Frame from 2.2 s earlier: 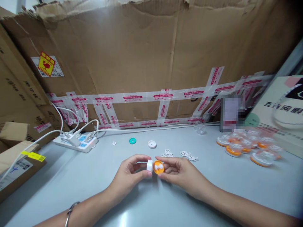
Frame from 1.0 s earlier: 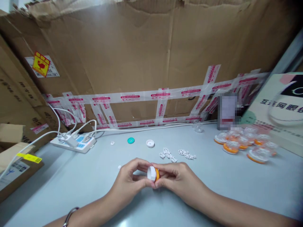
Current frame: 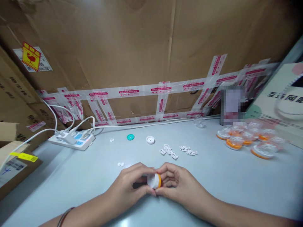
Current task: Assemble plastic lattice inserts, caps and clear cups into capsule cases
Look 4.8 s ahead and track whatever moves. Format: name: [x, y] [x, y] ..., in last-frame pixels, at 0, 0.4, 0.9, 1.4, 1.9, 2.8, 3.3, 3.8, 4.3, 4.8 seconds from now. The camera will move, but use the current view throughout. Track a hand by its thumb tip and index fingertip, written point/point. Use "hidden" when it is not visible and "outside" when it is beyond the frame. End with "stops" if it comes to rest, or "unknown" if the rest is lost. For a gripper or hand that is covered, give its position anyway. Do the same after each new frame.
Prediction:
white round cap: [152, 181] [154, 179] [157, 182] [156, 177] [157, 181] [146, 165] [150, 168] stops
orange cap with gears: [159, 180] [159, 180] [162, 181] [161, 177] [162, 181] [160, 174] [160, 174] [159, 179] [158, 180] [159, 175]
left hand: [158, 193]/[159, 174] [157, 189]/[159, 174] [152, 188]/[162, 178] [153, 186]/[160, 169] [156, 187]/[162, 174] [142, 173]/[149, 158] [146, 183]/[152, 164] [153, 179]/[162, 177] [153, 180]/[158, 181] [150, 184]/[157, 178]
right hand: [153, 193]/[155, 179] [157, 192]/[154, 180] [158, 193]/[156, 181] [158, 190]/[158, 169] [159, 194]/[155, 180] [161, 180]/[153, 168] [161, 179]/[150, 163] [157, 186]/[146, 173] [157, 186]/[147, 175] [160, 187]/[151, 169]

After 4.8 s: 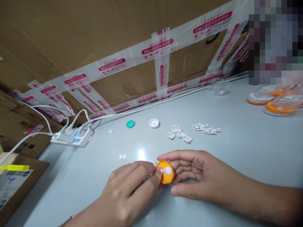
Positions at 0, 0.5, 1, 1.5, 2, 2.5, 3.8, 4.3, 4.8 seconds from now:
white round cap: [152, 164] [152, 164] [149, 169] [154, 165] [158, 166] [161, 168] [166, 175] [163, 177] [161, 176]
orange cap with gears: [166, 172] [167, 168] [166, 166] [166, 166] [167, 168] [169, 169] [171, 174] [170, 177] hidden
left hand: [155, 185]/[164, 178] [154, 182]/[159, 165] [150, 178]/[159, 163] [156, 173]/[159, 156] [160, 174]/[162, 158] [164, 179]/[165, 160] [163, 182]/[172, 174] [165, 188]/[170, 174] [158, 185]/[171, 168]
right hand: [168, 193]/[155, 164] [166, 181]/[157, 161] [166, 176]/[156, 158] [165, 180]/[157, 161] [166, 182]/[156, 164] [165, 183]/[151, 166] [170, 184]/[159, 187] [171, 187]/[169, 163] [196, 117]/[202, 120]

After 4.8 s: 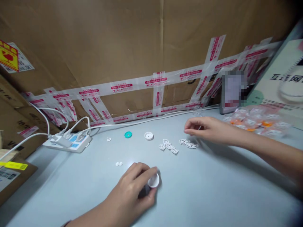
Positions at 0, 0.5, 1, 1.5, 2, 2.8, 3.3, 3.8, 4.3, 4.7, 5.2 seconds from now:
white lattice holder with stem: [184, 142] [183, 143] [171, 133] [167, 142] [152, 149] [154, 153] [155, 153] [157, 152] [156, 153] [160, 136] [166, 127]
white lattice insert: [162, 147] [162, 147] [162, 147] [162, 147] [146, 148] [152, 153] [153, 153] [156, 152] [154, 153] hidden hidden
left hand: [150, 186]/[162, 171] [145, 174]/[147, 159] [132, 152]/[135, 153] [160, 149]/[163, 151] [148, 152]/[145, 152] [149, 154]/[156, 149] [151, 156]/[156, 150] [153, 158]/[159, 154] [152, 157]/[156, 153] [149, 150]/[153, 150] [165, 148]/[171, 147]
right hand: [182, 133]/[186, 136] [183, 145]/[187, 143] [172, 133]/[172, 132] [169, 144]/[164, 138] [152, 148]/[152, 148] [154, 150]/[152, 151] [155, 150]/[150, 150] [152, 158]/[154, 153] [153, 152]/[152, 148] [162, 135]/[159, 137] [168, 126]/[167, 125]

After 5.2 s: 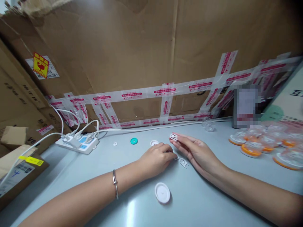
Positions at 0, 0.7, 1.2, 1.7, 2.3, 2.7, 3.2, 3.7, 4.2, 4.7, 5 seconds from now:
white round cap: [162, 192] [162, 192] [162, 192] [162, 192] [162, 192] [162, 192] [162, 192] [163, 193] [163, 184] [162, 179] [163, 178]
white lattice holder with stem: [174, 137] [163, 154] [161, 159] [159, 165] [158, 165] [159, 166] [159, 170] [148, 158] [154, 172] [158, 176] [159, 177]
white lattice insert: [176, 157] [149, 160] [151, 160] [157, 166] [157, 166] [158, 166] hidden hidden hidden hidden hidden
left hand: [171, 158]/[178, 158] [150, 161]/[150, 153] [149, 161]/[152, 159] [154, 169]/[160, 163] [153, 169]/[159, 162] [155, 170]/[161, 165] [160, 176]/[163, 167] [148, 161]/[149, 155] [155, 177]/[160, 170] [158, 180]/[163, 175] [156, 180]/[165, 175]
right hand: [176, 136]/[175, 135] [166, 152]/[161, 149] [163, 159]/[159, 155] [158, 166]/[154, 161] [160, 165]/[155, 161] [159, 164]/[153, 161] [158, 168]/[160, 167] [161, 199]/[163, 171] [165, 195]/[163, 182] [164, 195]/[161, 178] [163, 195]/[161, 176]

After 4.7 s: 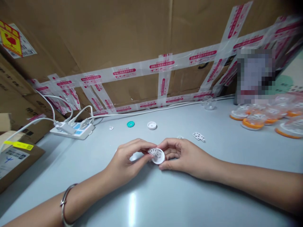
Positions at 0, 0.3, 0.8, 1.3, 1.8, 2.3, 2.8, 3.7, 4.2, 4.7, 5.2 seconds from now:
white round cap: [158, 156] [159, 154] [159, 158] [157, 153] [161, 139] [194, 149] [182, 154] [158, 196] outside hidden hidden
white lattice holder with stem: [153, 152] [154, 152] [155, 156] [155, 149] [161, 136] [195, 145] [181, 149] [153, 184] outside hidden hidden
clear plastic cup: [209, 104] [209, 104] [209, 104] [209, 104] [209, 104] hidden hidden [141, 187] hidden hidden hidden
clear plastic cup: hidden hidden hidden hidden hidden hidden [189, 123] [180, 124] stops
left hand: [152, 155]/[158, 150] [151, 156]/[160, 149] [153, 159]/[161, 155] [152, 154]/[158, 140] [164, 115]/[162, 106] [229, 107]/[225, 93] [190, 128]/[193, 120] [147, 198]/[152, 165] unknown
right hand: [159, 169]/[156, 154] [158, 168]/[156, 152] [157, 171]/[155, 155] [156, 163]/[153, 147] [159, 148]/[158, 134] [200, 165]/[183, 139] [186, 169]/[174, 147] outside/[152, 182] unknown

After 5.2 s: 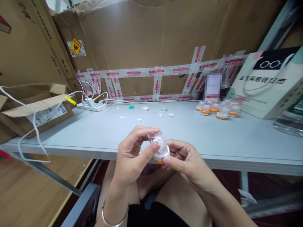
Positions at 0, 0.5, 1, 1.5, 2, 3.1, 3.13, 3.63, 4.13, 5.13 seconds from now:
white round cap: [162, 153] [167, 145] [164, 146] [161, 147] [160, 148] [159, 149] [159, 149] [172, 139] [189, 127] [210, 113]
orange cap with gears: [160, 160] [164, 151] [161, 152] [160, 154] [159, 153] hidden hidden hidden hidden hidden
white lattice holder with stem: [158, 142] [164, 137] [159, 135] [158, 138] [156, 138] [160, 142] [160, 142] [175, 136] hidden hidden
clear plastic cup: [157, 141] [166, 135] [162, 135] [159, 137] [156, 137] [158, 140] [158, 140] [173, 135] [191, 123] [212, 109]
left hand: [159, 143]/[162, 132] [166, 140]/[166, 131] [164, 140]/[163, 129] [155, 138]/[151, 120] [153, 136]/[147, 122] [163, 145]/[162, 134] [163, 145]/[163, 134] [150, 143]/[147, 127] [140, 142]/[145, 137] [113, 132]/[119, 128]
right hand: [160, 159]/[154, 150] [162, 154]/[160, 141] [161, 152]/[157, 141] [159, 151]/[155, 143] [157, 150]/[153, 143] [154, 161]/[155, 142] [153, 160]/[155, 142] [167, 143]/[169, 135] unknown

